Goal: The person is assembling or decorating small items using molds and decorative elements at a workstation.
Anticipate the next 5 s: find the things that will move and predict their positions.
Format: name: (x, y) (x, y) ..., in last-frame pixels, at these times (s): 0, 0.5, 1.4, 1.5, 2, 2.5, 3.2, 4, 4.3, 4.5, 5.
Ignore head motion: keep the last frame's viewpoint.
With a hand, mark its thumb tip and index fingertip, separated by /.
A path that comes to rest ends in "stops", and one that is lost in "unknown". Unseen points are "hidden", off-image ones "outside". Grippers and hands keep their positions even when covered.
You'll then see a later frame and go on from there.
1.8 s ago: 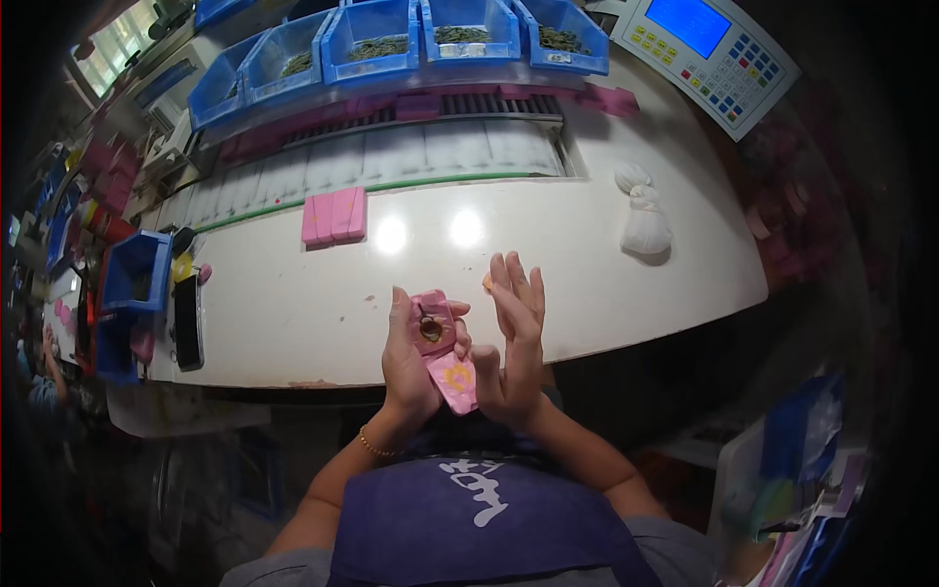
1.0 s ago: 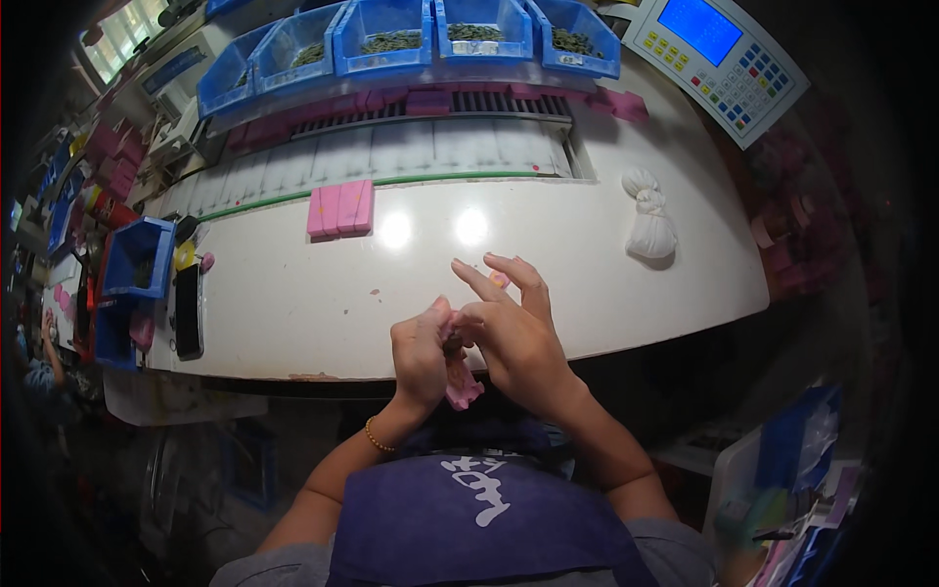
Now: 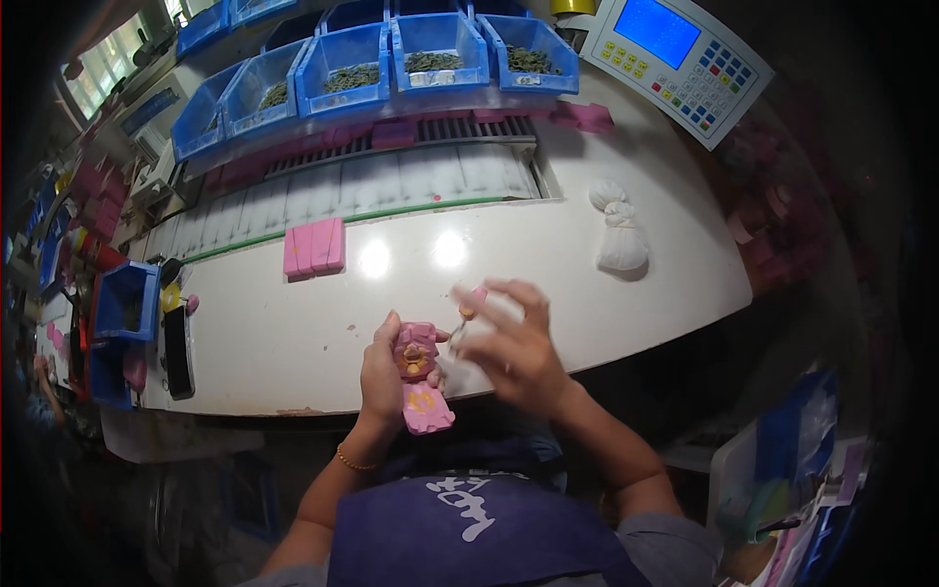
pink rubber ring mold: (421, 377) (432, 391) (429, 345) (427, 343) (434, 334) (386, 319) (355, 366) (446, 338) (452, 338) (455, 342) (461, 341)
metal ring with stem: (456, 336) (506, 294) stops
small pink and yellow mold insert: (472, 302) (472, 302) (472, 302) (472, 302) (472, 302) (472, 302) (468, 319) (462, 338) (465, 340) (470, 343) (476, 341)
white cloth powder pouch: (619, 230) (619, 230) (631, 257) (550, 257) (479, 296) (536, 297) (609, 299) stops
left hand: (386, 314)/(437, 336) (460, 410)/(443, 349) (392, 292)/(450, 311) (395, 294)/(447, 308) (398, 284)/(447, 287) (348, 285)/(382, 287) (372, 386)/(345, 350) (458, 359)/(447, 310) (461, 360)/(449, 310) (469, 364)/(457, 312) (475, 369)/(459, 316)
right hand: (463, 360)/(466, 353) (438, 390)/(432, 353) (629, 266)/(638, 227) (561, 316)/(559, 260) (501, 348)/(468, 301) (561, 312)/(548, 273) (535, 229)/(526, 211) (468, 340)/(463, 327) (471, 332)/(482, 302) (470, 344)/(477, 313) (476, 353)/(472, 312)

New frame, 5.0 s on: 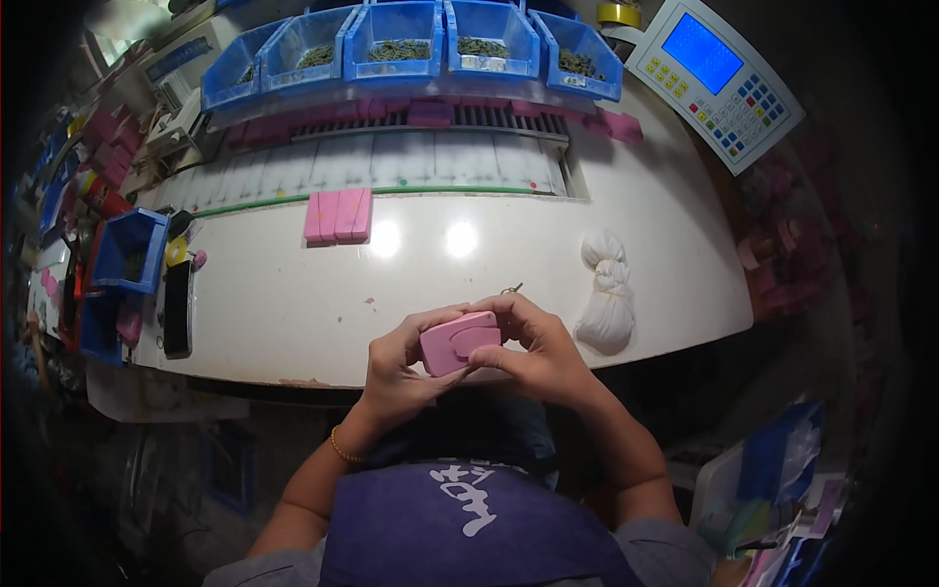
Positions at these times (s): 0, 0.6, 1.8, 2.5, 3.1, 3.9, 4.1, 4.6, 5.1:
pink rubber ring mold: (459, 342) (463, 351) (451, 336) (449, 352) (453, 356) (442, 365) (373, 334) (338, 310) hidden
left hand: (473, 369)/(457, 316) (471, 364)/(461, 315) (450, 378)/(444, 346) (422, 331)/(445, 325) (453, 371)/(448, 339) (441, 374)/(440, 347) (389, 341)/(372, 313) (352, 317)/(335, 286) (334, 163)/(314, 149)
right hand: (474, 353)/(470, 313) (465, 351)/(469, 314) (468, 355)/(454, 316) (464, 376)/(460, 381) (465, 370)/(457, 331) (451, 387)/(466, 358) (492, 322)/(492, 291) (512, 302)/(518, 299) (529, 294)/(529, 284)

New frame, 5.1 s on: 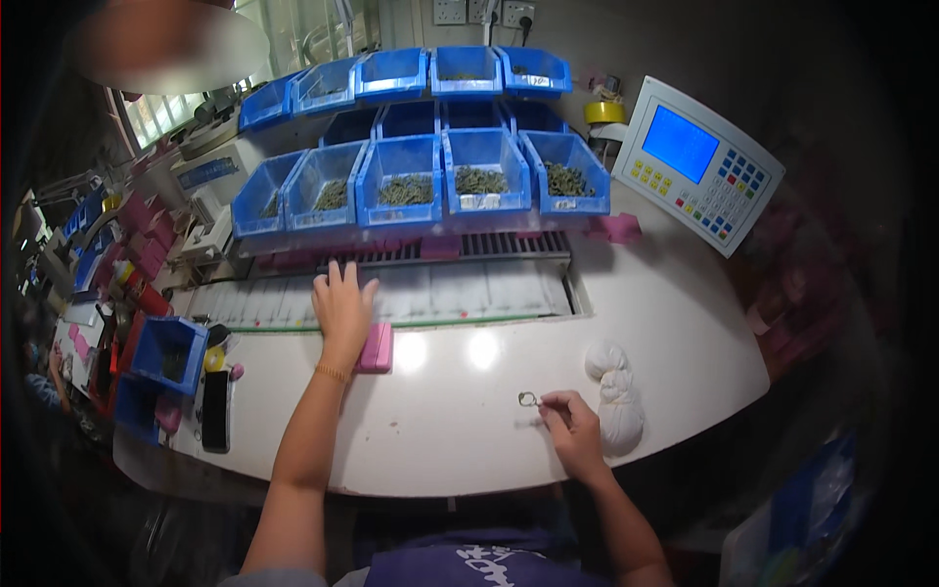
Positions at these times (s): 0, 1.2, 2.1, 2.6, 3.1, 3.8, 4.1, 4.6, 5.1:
white cloth powder pouch: (616, 396) (616, 396) (616, 396) (616, 396) (616, 396) (617, 382) (625, 375) (702, 342) (702, 342)
pink rubber mold with band: (353, 352) (353, 352) (353, 352) (353, 352) (353, 352) (353, 352) (353, 352) (415, 373) (524, 422)
pink rubber mold block: (377, 348) (377, 348) (377, 348) (377, 348) (377, 348) (377, 348) (377, 348) (451, 380) (560, 415)
left hand: (370, 282)/(352, 267) (416, 386)/(400, 345) (318, 522)/(319, 523) (344, 528)/(344, 531) (353, 571)/(351, 576) (377, 513)/(369, 514) (364, 444)/(358, 423) (442, 400)/(439, 361) (531, 276)/(524, 241)
right hand: (545, 409)/(545, 401) (482, 127)/(492, 127) (488, 517)/(481, 508) (550, 544)/(541, 540) (564, 565)/(561, 566) (607, 413)/(618, 392) (628, 395)/(635, 372) (641, 308)/(650, 289) (591, 244)/(616, 213)

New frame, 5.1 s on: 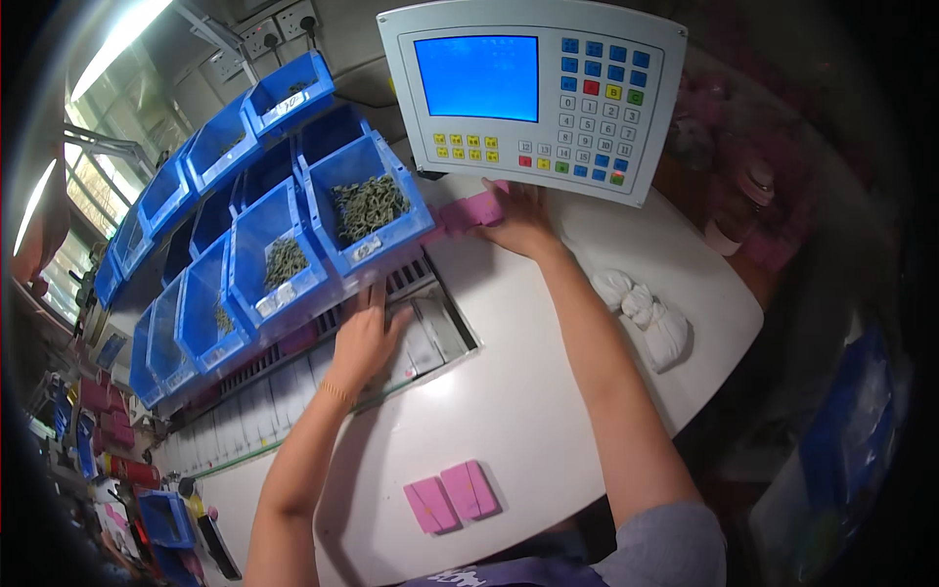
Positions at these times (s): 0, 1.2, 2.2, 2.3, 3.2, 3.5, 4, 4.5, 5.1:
white cloth powder pouch: (646, 317) (646, 317) (646, 317) (646, 317) (646, 317) (646, 317) (574, 326) (464, 463) (464, 463)
pink rubber mold with band: (431, 505) (431, 505) (431, 505) (431, 505) (321, 517) (311, 514) stops
pink rubber mold block: (469, 490) (469, 490) (469, 490) (469, 490) (345, 492) (351, 487) (351, 487) (359, 485) (384, 574)
row of pink rubber molds: (464, 214) (434, 222) (349, 430) (334, 435) (317, 444) stops
thin rubber band: hidden hidden hidden hidden hidden (354, 485) (354, 485) (361, 487) (386, 583)
left hand: (403, 316)/(381, 279) (429, 258)/(402, 228) (346, 471)/(306, 416) (326, 473)/(291, 420) (398, 586)/(395, 581) outside (370, 582)/(368, 580) (354, 573)/(367, 549) (383, 578)/(376, 549)
right hand: (469, 234)/(487, 181) (450, 209)/(448, 198) (367, 448)/(362, 386) (343, 455)/(339, 394) (332, 506)/(319, 473) (475, 385)/(479, 342) (577, 341)/(594, 300) (374, 519)/(324, 462) outside/(327, 567)

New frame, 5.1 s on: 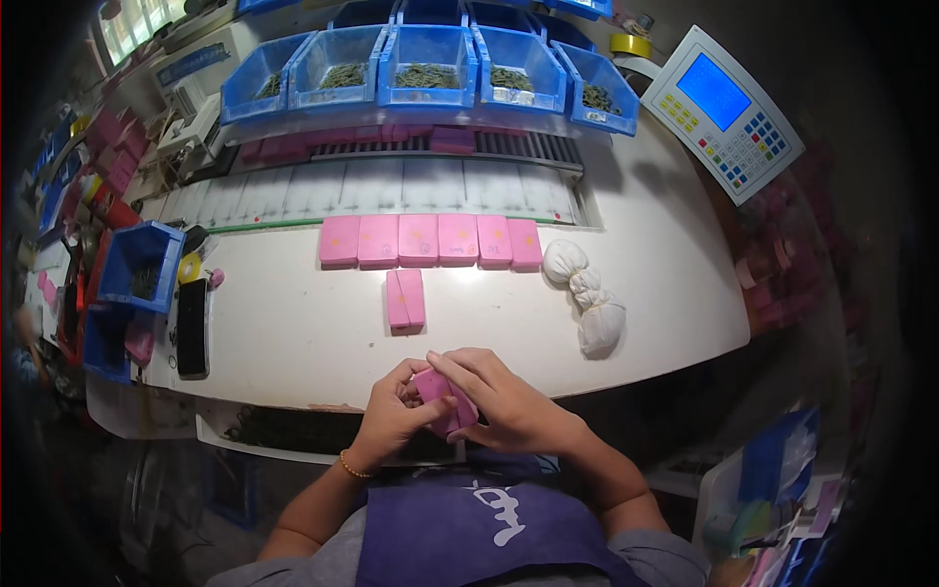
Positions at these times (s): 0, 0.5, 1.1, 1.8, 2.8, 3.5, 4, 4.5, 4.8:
pink rubber mold block: (445, 401) (427, 398) (427, 365) (427, 366) (464, 380) (455, 381) (428, 363) (466, 376) (466, 379)
thin rubber band: (452, 408) (437, 400) (448, 380) (522, 321) stops
left hand: (450, 402)/(446, 368) (435, 394)/(432, 366) (436, 364)/(428, 361) (445, 369)/(432, 340) (446, 403)/(457, 353) (465, 400)/(455, 358) (462, 390)/(441, 342) (464, 387)/(469, 356) (477, 405)/(465, 351)
right hand: (457, 435)/(432, 357) (440, 433)/(415, 348) (443, 398)/(446, 385) (512, 342)/(521, 322) (461, 398)/(469, 364) (468, 393)/(459, 349) (490, 380)/(479, 346) (488, 352)/(467, 340) (487, 385)/(482, 347)

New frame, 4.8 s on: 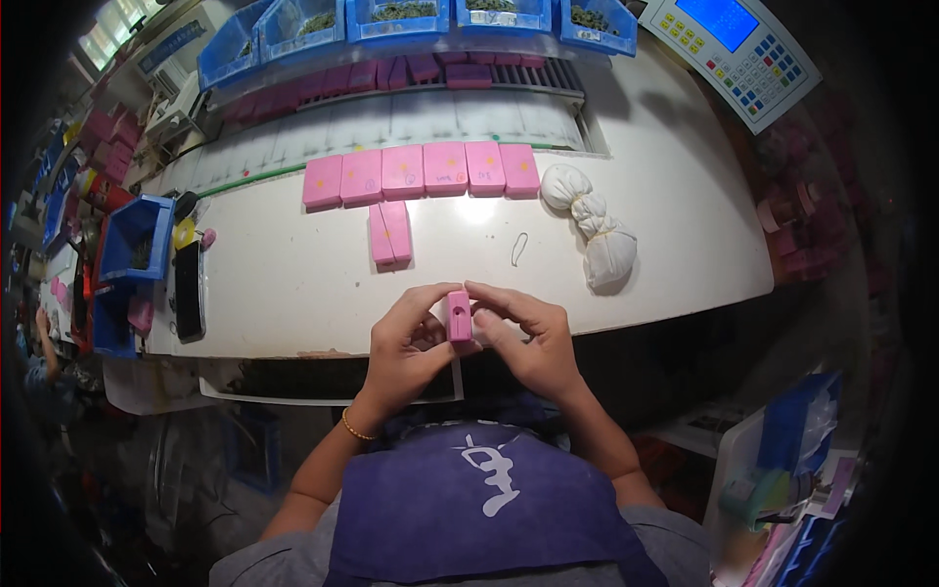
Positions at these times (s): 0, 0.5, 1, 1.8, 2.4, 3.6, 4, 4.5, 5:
white cloth powder pouch: (593, 225) (593, 225) (593, 225) (593, 225) (593, 225) (593, 225) (566, 202) (452, 326) (439, 379)
pink rubber mold block: (459, 317) (452, 323) (460, 325) (456, 324) (423, 327) (431, 349) (421, 368) (436, 373) (415, 320)
branched metal ornament with stem: hidden hidden hidden (446, 319) (393, 304) (466, 284) (467, 247) stops
left hand: (470, 346)/(456, 286) (464, 345)/(453, 295) (462, 344)/(451, 295) (461, 352)/(447, 297) (351, 316)/(409, 278) (402, 280)/(460, 308) (393, 301)/(447, 322) (394, 285)/(446, 290) (379, 280)/(428, 272)
right hand: (477, 323)/(470, 279) (473, 349)/(462, 286) (470, 349)/(466, 289) (477, 322)/(459, 277) (473, 365)/(464, 316) (479, 285)/(473, 272) (557, 212)/(551, 176) (488, 358)/(443, 350) (487, 415)/(437, 384)

